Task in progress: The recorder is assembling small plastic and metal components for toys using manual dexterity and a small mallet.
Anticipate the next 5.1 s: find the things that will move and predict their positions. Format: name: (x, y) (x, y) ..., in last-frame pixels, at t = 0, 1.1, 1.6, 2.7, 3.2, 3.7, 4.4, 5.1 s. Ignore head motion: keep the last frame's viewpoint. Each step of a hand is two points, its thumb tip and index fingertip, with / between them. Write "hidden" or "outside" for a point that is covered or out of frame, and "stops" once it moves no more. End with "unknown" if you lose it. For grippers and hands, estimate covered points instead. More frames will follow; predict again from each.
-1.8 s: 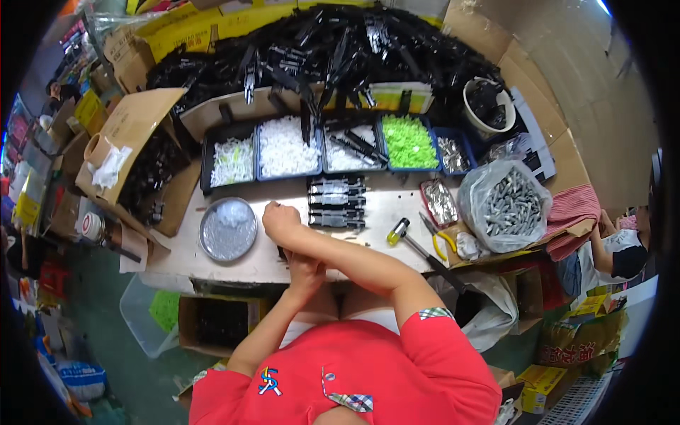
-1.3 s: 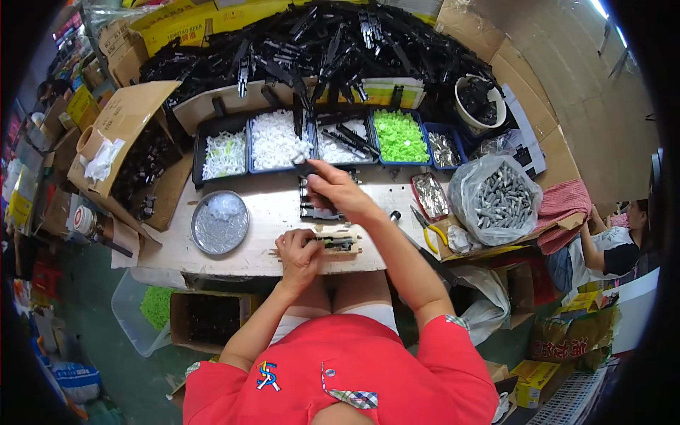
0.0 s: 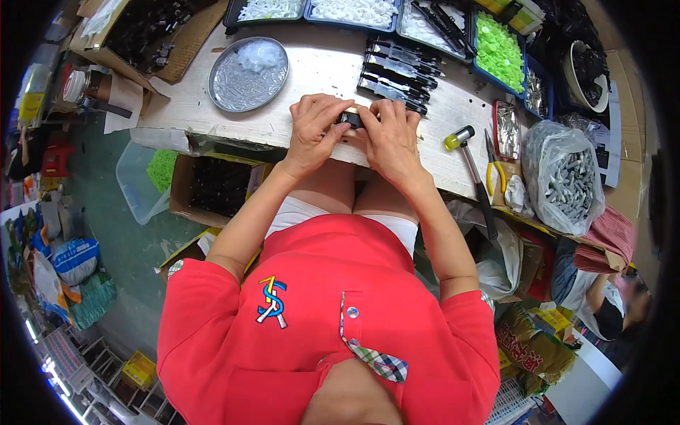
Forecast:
small mallet with yellow head: (473, 172) (445, 151) (444, 144) (432, 142) (412, 124) (395, 125) (474, 157) (472, 163)
black plastic toy cover shell: (358, 121) (383, 127) (384, 127) (381, 127) (376, 123) (370, 122) (398, 117) (391, 97)
left hand: (347, 128)/(351, 103) (350, 131)/(381, 125) (342, 123)/(380, 124) (350, 123)/(373, 110) (347, 124)/(368, 94) (370, 160)/(386, 143) (375, 118)/(389, 107) (310, 61)/(308, 47)
right hand: (363, 130)/(362, 114) (444, 157)/(445, 148) (431, 148)/(434, 144) (419, 138)/(424, 139) (401, 115)/(408, 119) (379, 106)/(384, 105) (466, 143)/(471, 138) (453, 40)/(451, 36)

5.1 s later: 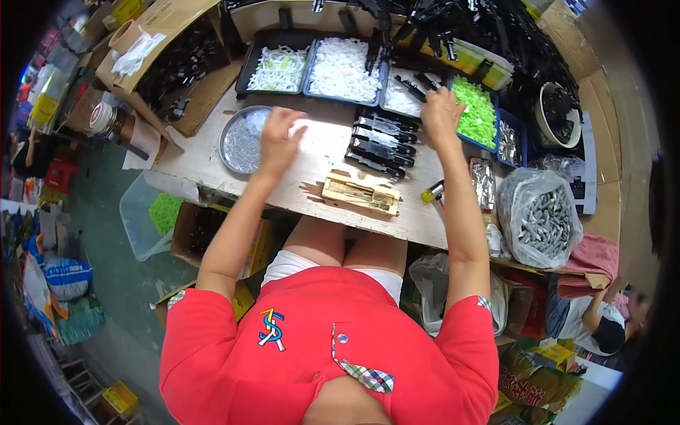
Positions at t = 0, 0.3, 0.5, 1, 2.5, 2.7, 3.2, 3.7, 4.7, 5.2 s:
black plastic toy body shell: (413, 90) (427, 95) (429, 122) hidden (350, 193) (349, 192) (360, 193) stops
small black and silver toy part: hidden hidden hidden hidden (208, 157) (212, 154) hidden hidden (334, 185) (335, 185)
small black and silver toy part: hidden hidden hidden (182, 102) (210, 121) stops
left hand: (304, 132)/(303, 120) (212, 119)/(202, 108) (196, 117)/(182, 113) (191, 106)/(177, 99) (213, 162)/(210, 154) (217, 159)/(221, 152) (348, 185)/(341, 182) (342, 180)/(335, 173) (325, 200)/(329, 193) (333, 198)/(331, 195)
right hand: (429, 105)/(427, 101) (435, 99)/(431, 103) (443, 131)/(441, 127) (401, 199)/(401, 177) (349, 200)/(347, 186) (366, 197)/(364, 191) (366, 200)/(366, 195) (373, 198)/(373, 192) (467, 189)/(467, 185) (466, 191)/(467, 186)

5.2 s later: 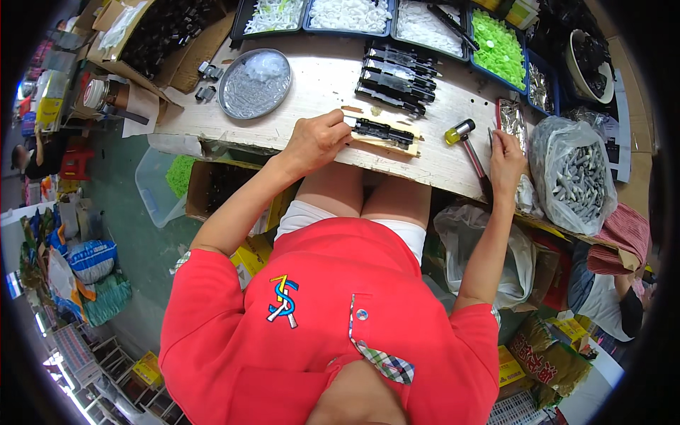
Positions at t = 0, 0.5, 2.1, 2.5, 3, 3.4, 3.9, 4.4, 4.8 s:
small white plastic gear: hidden hidden hidden hidden outside (364, 71) (376, 133) (370, 124) (368, 121)
left hand: (347, 139)/(344, 136) (343, 148)/(340, 147) (313, 47)/(307, 44) (386, 13)/(380, 13) outside (356, 76)/(364, 64) (375, 138)/(380, 112) (367, 131)/(372, 115) (365, 127)/(371, 115)
right hand: (498, 137)/(498, 132) (496, 139)/(496, 135) (503, 133)/(506, 129) (514, 134)/(511, 132) (512, 134)/(512, 129) (484, 120)/(485, 116) (386, 125)/(386, 122) (395, 119)/(395, 114) (376, 124)/(375, 121)

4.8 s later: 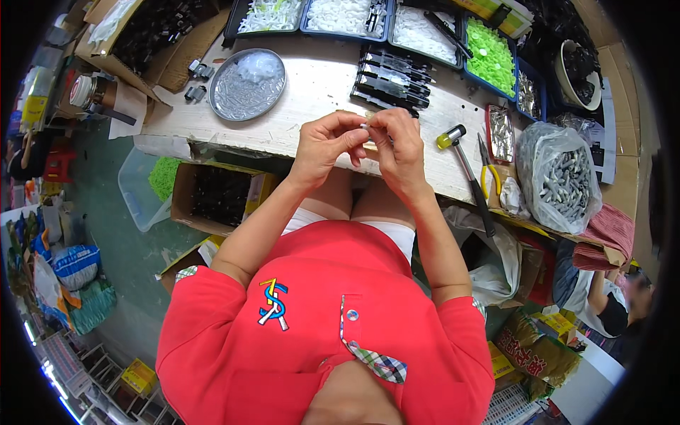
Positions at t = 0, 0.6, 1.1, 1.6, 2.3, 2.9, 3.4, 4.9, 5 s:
small white plastic gear: hidden hidden hidden hidden (394, 96) (364, 143) (361, 140) hidden hidden
left hand: (362, 132)/(368, 120) (351, 128)/(354, 117) (369, 103)/(369, 99) (408, 26)/(409, 27) (391, 82)/(397, 81) (353, 143)/(363, 136) (351, 138)/(358, 136) (379, 127)/(377, 119) (422, 105)/(417, 97)
right hand: (372, 129)/(373, 126) (366, 129)/(365, 125) (445, 125)/(445, 117) (452, 139)/(452, 133) (434, 120)/(431, 118) (368, 129)/(365, 133) (363, 131)/(363, 132) (413, 136)/(410, 130) (444, 133)/(444, 128)

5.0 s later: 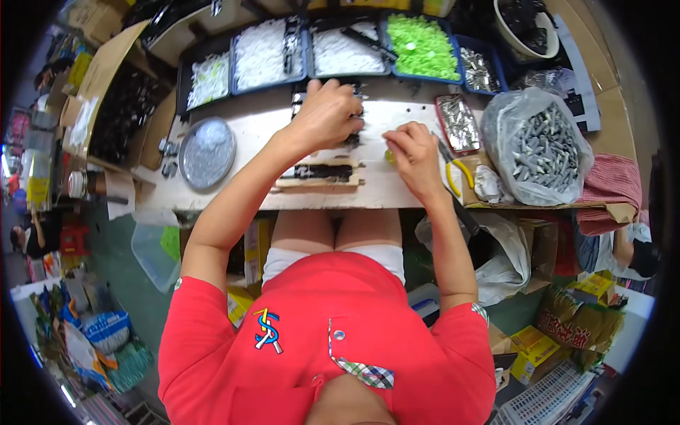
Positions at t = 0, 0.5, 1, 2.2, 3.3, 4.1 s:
small green plastic gear: hidden hidden (407, 34) (335, 162) (319, 165) hidden
left hand: (360, 124)/(353, 117) (408, 66)/(412, 67) (403, 36)/(404, 34) (325, 163)/(330, 155) (309, 167)/(313, 159) (314, 175)/(313, 169)
right hand: (391, 144)/(388, 139) (461, 130)/(458, 128) (466, 124)/(461, 120) (349, 165)/(343, 156) (327, 170)/(327, 164) (327, 173)/(325, 169)

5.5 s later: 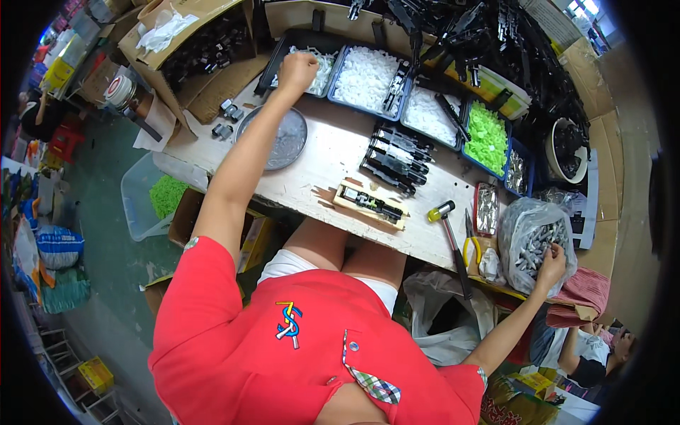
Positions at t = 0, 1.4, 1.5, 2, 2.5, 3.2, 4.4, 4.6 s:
small gray metal cylinder: (552, 248) (571, 251) (569, 247) (463, 214) (414, 207) (385, 197) (395, 211) (392, 210)
small white plastic lever: hidden (286, 76) (284, 92) hidden hidden hidden hidden hidden
small metal spring: hidden hidden hidden hidden hidden (367, 183) (375, 199) (374, 200)
left hand: (319, 69)/(315, 65) (289, 81)/(286, 74) (285, 102)/(286, 93) (300, 128)/(300, 123) (286, 138)/(289, 132) (357, 176)/(360, 173) (368, 205)/(373, 193) (367, 206)/(373, 192)
right hand: (550, 251)/(555, 246) (567, 251)/(570, 248) (563, 247)/(567, 242) (462, 219)/(468, 213) (414, 214)/(417, 204) (386, 209)/(391, 198) (407, 218)/(408, 215) (403, 216)/(403, 213)

